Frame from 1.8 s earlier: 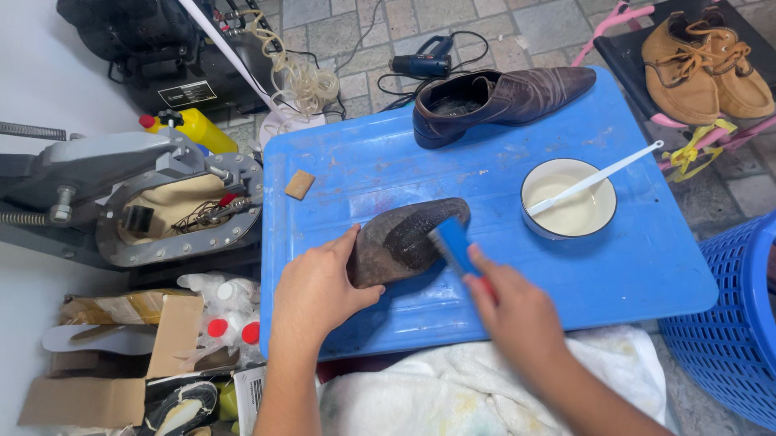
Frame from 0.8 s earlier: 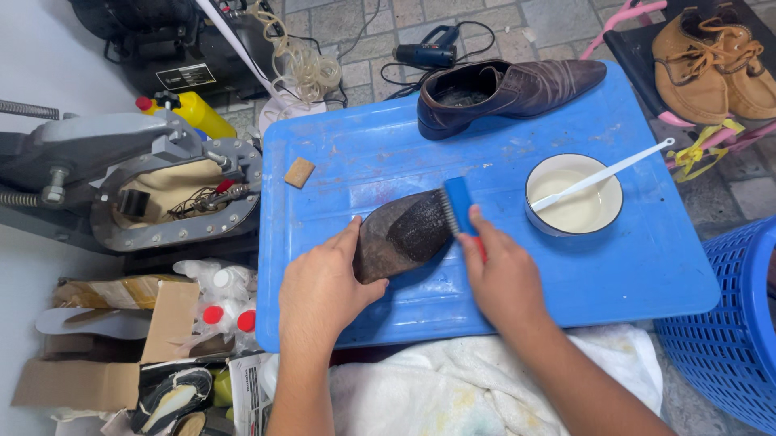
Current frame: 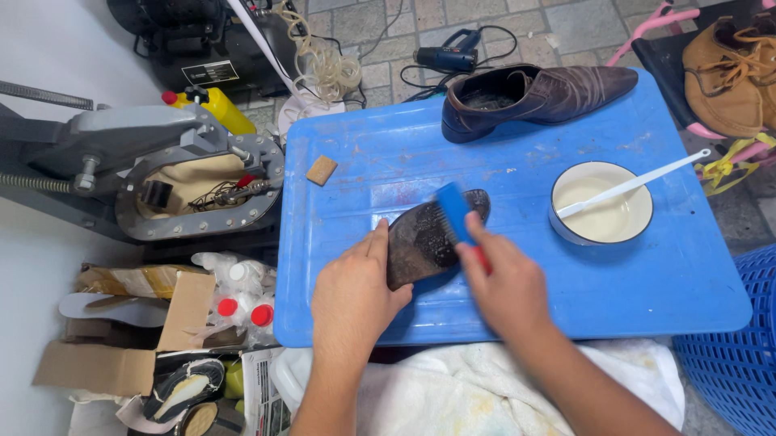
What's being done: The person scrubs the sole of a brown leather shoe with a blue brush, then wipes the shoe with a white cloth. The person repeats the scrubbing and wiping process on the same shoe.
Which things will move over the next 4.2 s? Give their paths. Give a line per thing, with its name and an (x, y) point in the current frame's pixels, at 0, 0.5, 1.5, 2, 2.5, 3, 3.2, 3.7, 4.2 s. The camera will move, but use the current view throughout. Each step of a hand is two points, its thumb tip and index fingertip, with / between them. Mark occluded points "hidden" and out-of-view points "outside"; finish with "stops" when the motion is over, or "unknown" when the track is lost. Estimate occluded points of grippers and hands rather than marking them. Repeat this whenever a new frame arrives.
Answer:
blue brush with red handle: (461, 220) (483, 218) (440, 247) (464, 231) (479, 218) (496, 217) (464, 238) (449, 249) (474, 238)
right hand: (460, 249)/(469, 217) (485, 247)/(496, 218) (450, 282)/(453, 246) (472, 261)/(474, 226) (480, 244)/(489, 211) (497, 242)/(506, 211) (470, 275)/(477, 239) (458, 288)/(461, 252) (481, 267)/(488, 238)

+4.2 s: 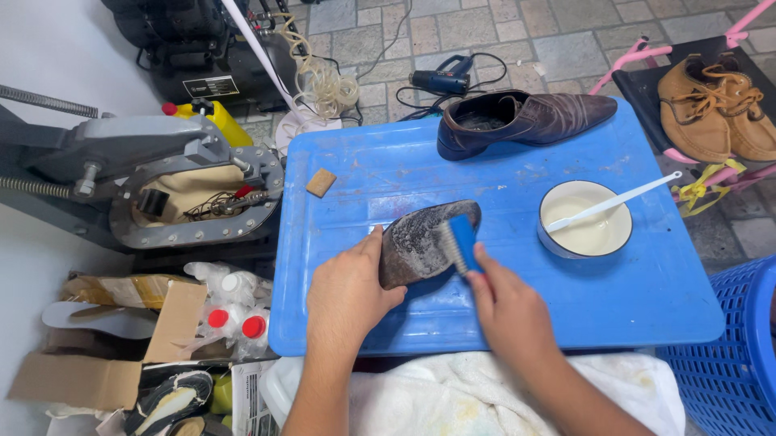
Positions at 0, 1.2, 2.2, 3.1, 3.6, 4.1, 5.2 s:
blue brush with red handle: (464, 248) (424, 242) (439, 260) (483, 232) (485, 213) (452, 233) (478, 233)
right hand: (472, 276)/(478, 248) (434, 268)/(437, 241) (448, 287)/(452, 260) (486, 256)/(494, 233) (481, 229)/(492, 210) (455, 265)/(463, 236) (478, 256)/(488, 233)

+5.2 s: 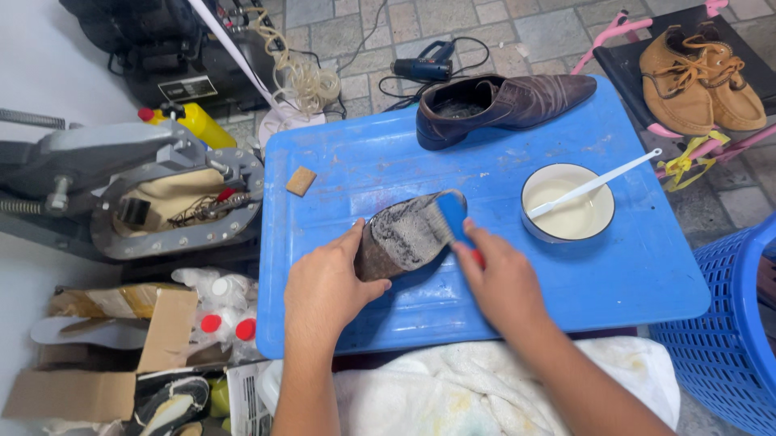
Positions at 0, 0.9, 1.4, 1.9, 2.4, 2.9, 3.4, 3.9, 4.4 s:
brown leather shoe: (392, 242) (393, 241) (388, 242) (390, 243) (394, 241) (396, 238) (386, 249) (381, 256) (382, 257)
blue brush with red handle: (457, 224) (478, 210) (426, 219) (408, 219) (465, 207) (479, 198) (446, 235) (381, 268) (399, 235)
left hand: (385, 288)/(358, 214) (385, 287)/(357, 216) (383, 287)/(356, 218) (383, 287)/(359, 219) (383, 289)/(358, 216) (385, 287)/(359, 212) (381, 305)/(334, 231) (365, 318)/(280, 257) (364, 318)/(277, 251)
right hand: (458, 248)/(468, 224) (475, 226)/(486, 208) (429, 247)/(435, 220) (417, 249)/(419, 221) (462, 227)/(472, 203) (476, 215)/(488, 196) (445, 261)/(454, 232) (394, 299)/(390, 268) (409, 266)/(410, 235)

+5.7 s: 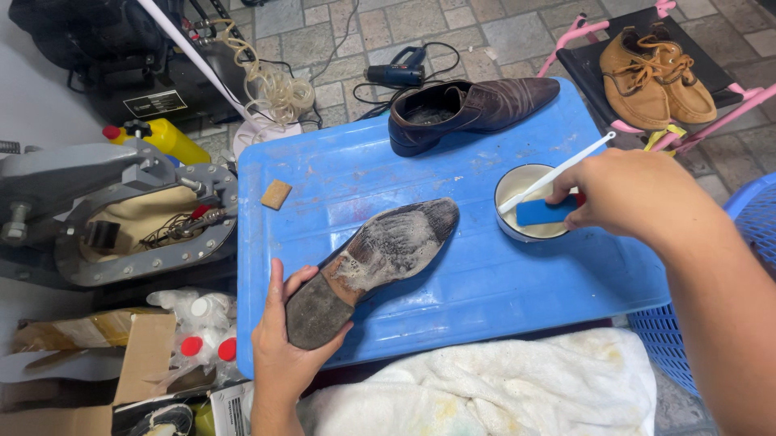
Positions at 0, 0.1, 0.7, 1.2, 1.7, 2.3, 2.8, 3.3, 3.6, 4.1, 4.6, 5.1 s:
brown leather shoe: (370, 263) (369, 261) (365, 259) (366, 254) stops
blue brush with red handle: (553, 210) (557, 206) (432, 242) (369, 255) (364, 274) (356, 268) (360, 272) (378, 266) (407, 247) (383, 244) (378, 235) (358, 276)
right hand: (574, 227)/(559, 199) (578, 224)/(566, 194) (443, 266)/(444, 236) (379, 286)/(383, 256) (382, 304)/(379, 271) (372, 295)/(369, 261) (377, 303)/(374, 269) (386, 302)/(387, 269) (417, 274)/(419, 246) (391, 278)/(394, 249) (386, 268)/(387, 238) (378, 303)/(379, 273)

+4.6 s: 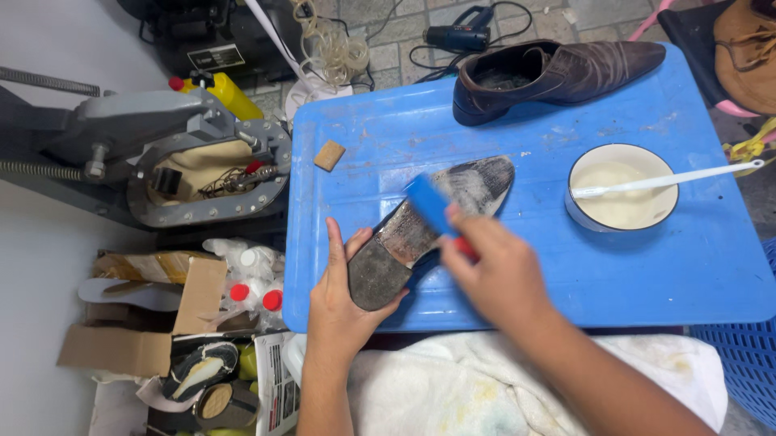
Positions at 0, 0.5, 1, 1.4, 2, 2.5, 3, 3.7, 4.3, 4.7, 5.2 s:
brown leather shoe: (427, 225) (425, 225) (425, 223) (423, 223) (420, 225) (407, 242) stops
blue brush with red handle: (436, 210) (411, 251) (416, 224) (429, 215) (497, 195) (518, 195) (426, 247) (500, 198) (480, 204) (496, 200) (435, 230)
left hand: (407, 293)/(323, 215) (406, 289)/(320, 212) (405, 289)/(315, 214) (406, 288)/(314, 214) (400, 287)/(310, 210) (379, 303)/(294, 219) (375, 304)/(291, 222) stops
right hand: (442, 244)/(446, 214) (430, 280)/(434, 249) (430, 254)/(434, 221) (443, 243)/(447, 212) (490, 223)/(502, 201) (518, 220)/(532, 200) (443, 280)/(447, 246) (495, 222)/(506, 201) (475, 236)/(485, 211) (492, 226)/(503, 206) (447, 262)/(455, 233)

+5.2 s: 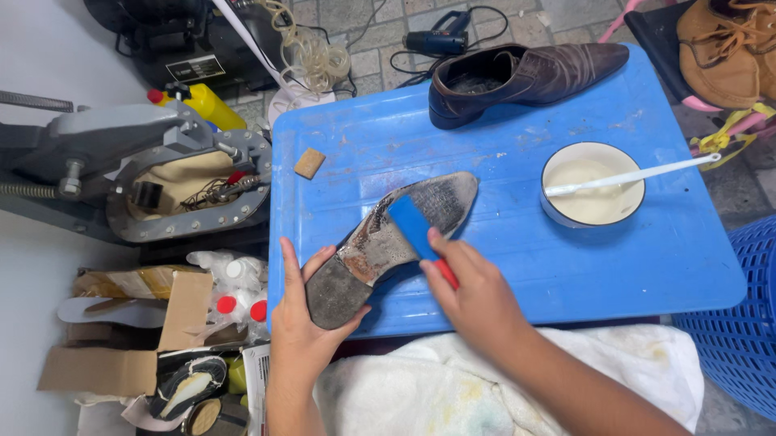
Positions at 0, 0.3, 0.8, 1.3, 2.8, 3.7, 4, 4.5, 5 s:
blue brush with red handle: (418, 234) (471, 202) (443, 226) (455, 208) (484, 200) (462, 232) (474, 204) (437, 223) (467, 207)
left hand: (367, 309)/(276, 235) (369, 310)/(279, 237) (373, 311)/(292, 233) (378, 306)/(299, 234) (375, 314)/(331, 229) (375, 295)/(315, 213) (374, 298)/(315, 218) stops
right hand: (431, 265)/(438, 236) (466, 229)/(476, 206) (455, 248)/(462, 224) (455, 235)/(462, 212) (481, 216)/(490, 198) (467, 255)/(476, 231) (469, 227)/(480, 208) (449, 245)/(456, 220) (467, 231)/(478, 211)

